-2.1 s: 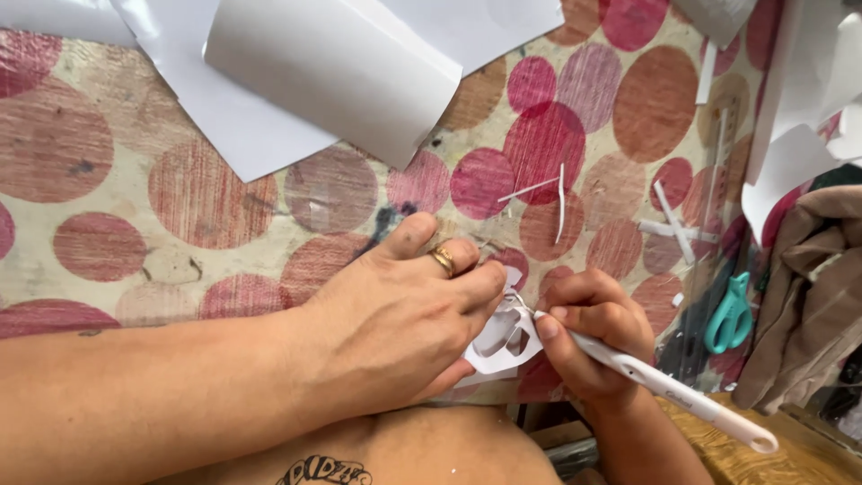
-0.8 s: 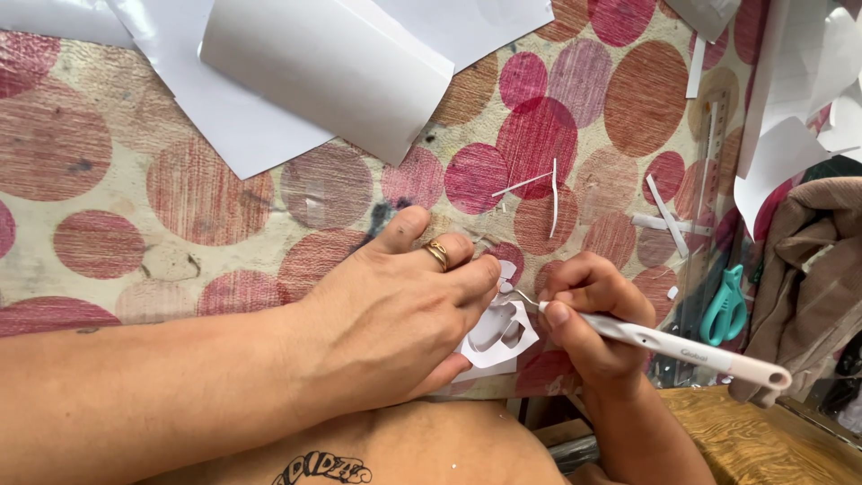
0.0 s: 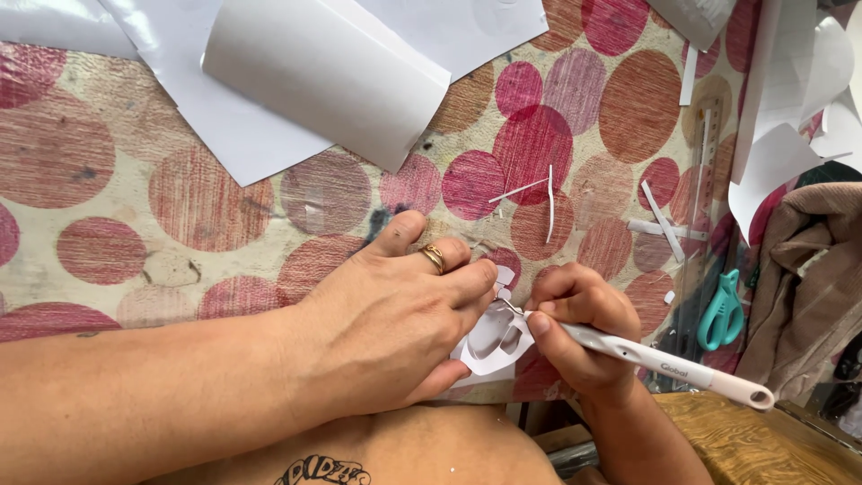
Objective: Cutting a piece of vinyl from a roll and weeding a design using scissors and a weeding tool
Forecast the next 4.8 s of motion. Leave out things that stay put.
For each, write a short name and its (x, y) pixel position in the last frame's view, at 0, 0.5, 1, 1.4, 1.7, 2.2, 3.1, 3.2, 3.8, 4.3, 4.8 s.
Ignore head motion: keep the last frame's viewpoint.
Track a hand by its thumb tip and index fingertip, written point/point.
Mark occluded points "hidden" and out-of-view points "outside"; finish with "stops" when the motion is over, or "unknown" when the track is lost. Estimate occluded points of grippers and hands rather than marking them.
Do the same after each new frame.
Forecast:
white weeding tool with hooked metal tip: (641, 354) (640, 358) (645, 355) (635, 415) (526, 423) (529, 436) (533, 447) (534, 449) (533, 460) (534, 468) (536, 474)
small white cut vinyl piece: (493, 334) (491, 335) (492, 335) (492, 340) (483, 340) (478, 348) stops
left hand: (463, 377)/(467, 304) (462, 383)/(469, 300) (460, 381)/(466, 306) (457, 384)/(460, 307) (465, 379)/(454, 318) (435, 377)/(450, 311) (431, 371)/(458, 300) (434, 380)/(460, 300) (433, 382)/(455, 304) (434, 374)/(470, 294) (432, 379)/(473, 295)
right hand: (533, 317)/(556, 323) (535, 317)/(554, 323) (550, 322)/(566, 325) (571, 372)/(565, 334) (484, 357)/(478, 336) (498, 363)/(483, 351) (502, 378)/(492, 374) (500, 379)/(492, 375) (498, 391)/(493, 389) (498, 396)/(500, 395) (503, 399)/(502, 402)

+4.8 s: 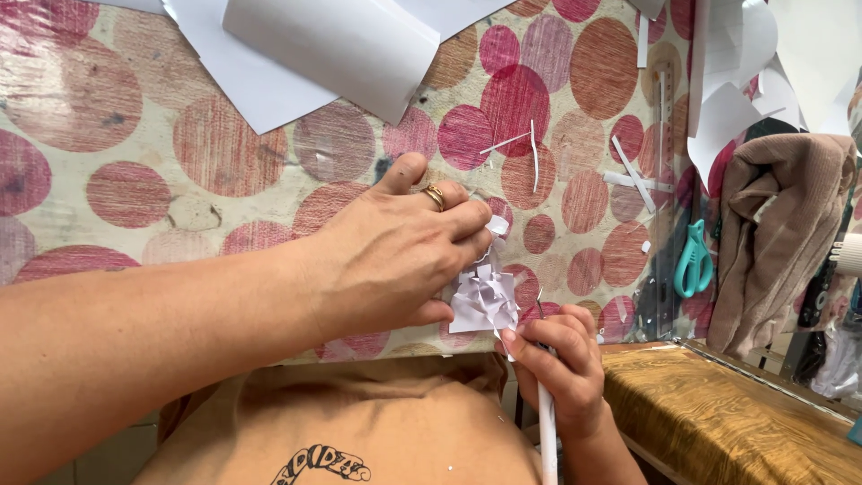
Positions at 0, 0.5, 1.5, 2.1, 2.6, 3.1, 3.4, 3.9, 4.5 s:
white weeding tool with hooked metal tip: (545, 401) (553, 400) (563, 324) (610, 287) (627, 299) (636, 306) (629, 309) (571, 353) (555, 361)
small white cut vinyl piece: (483, 291) (484, 293) (485, 277) (486, 274) (492, 274) (494, 274) (493, 274) (492, 283) (486, 284)
left hand: (440, 326)/(473, 241) (440, 326)/(484, 235) (446, 325)/(481, 237) (439, 324)/(479, 238) (443, 317)/(493, 237) (444, 318)/(502, 240) (442, 315)/(496, 235) (447, 319)/(499, 243) (449, 308)/(497, 237)
right hand: (508, 340)/(507, 340) (515, 336)/(536, 354) (512, 255)/(519, 231) (520, 255)/(536, 215) (530, 264)/(538, 228) (533, 271)/(550, 232) (531, 268)/(542, 235) (522, 308)/(540, 288) (505, 324)/(510, 301)

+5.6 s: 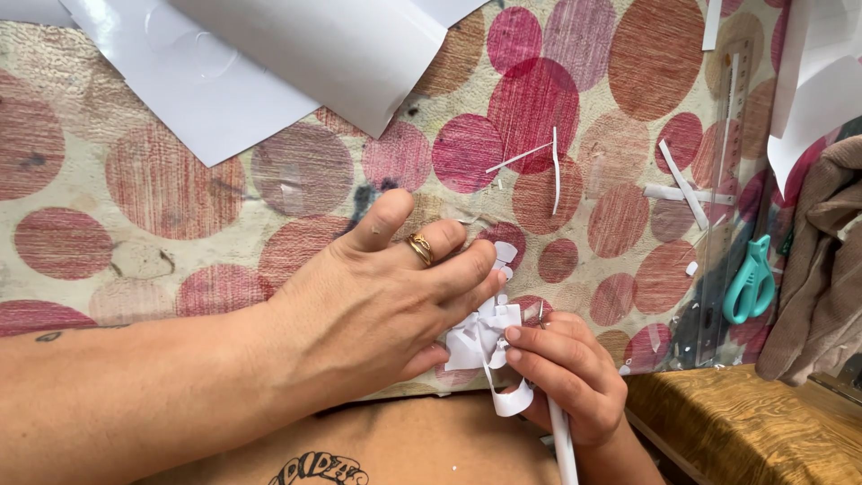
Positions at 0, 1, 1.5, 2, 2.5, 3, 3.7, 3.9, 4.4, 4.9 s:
white weeding tool with hooked metal tip: (559, 420) (563, 423) (618, 402) (687, 366) (747, 429) (688, 346) (584, 333) (582, 364) (550, 367) (523, 373)
right hand: (512, 394)/(512, 357) (514, 395)/(518, 363) (534, 352)/(567, 297) (551, 338)/(557, 279) (666, 374)/(651, 350) (657, 344)/(611, 335) (546, 346)/(520, 352) (527, 370)/(521, 349) (521, 368)/(529, 352) (515, 361)/(514, 343)

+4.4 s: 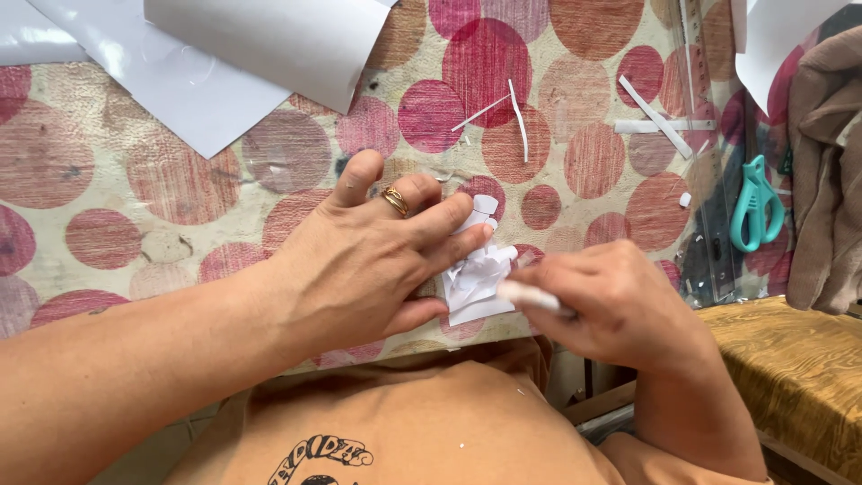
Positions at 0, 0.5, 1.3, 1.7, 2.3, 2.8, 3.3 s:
white weeding tool with hooked metal tip: (541, 299) (517, 310) (506, 303) (541, 219) (552, 177) (622, 250) (537, 255)
left hand: (439, 314)/(481, 227) (439, 314)/(479, 226) (439, 314)/(479, 226) (439, 318)/(479, 227) (443, 312)/(478, 227) (441, 314)/(482, 229) (441, 314)/(458, 242)
right hand: (514, 304)/(520, 289) (510, 300)/(505, 283) (517, 305)/(507, 285) (528, 287)/(528, 279) (503, 218)/(509, 199) (581, 289)/(585, 266) (508, 290)/(482, 221)

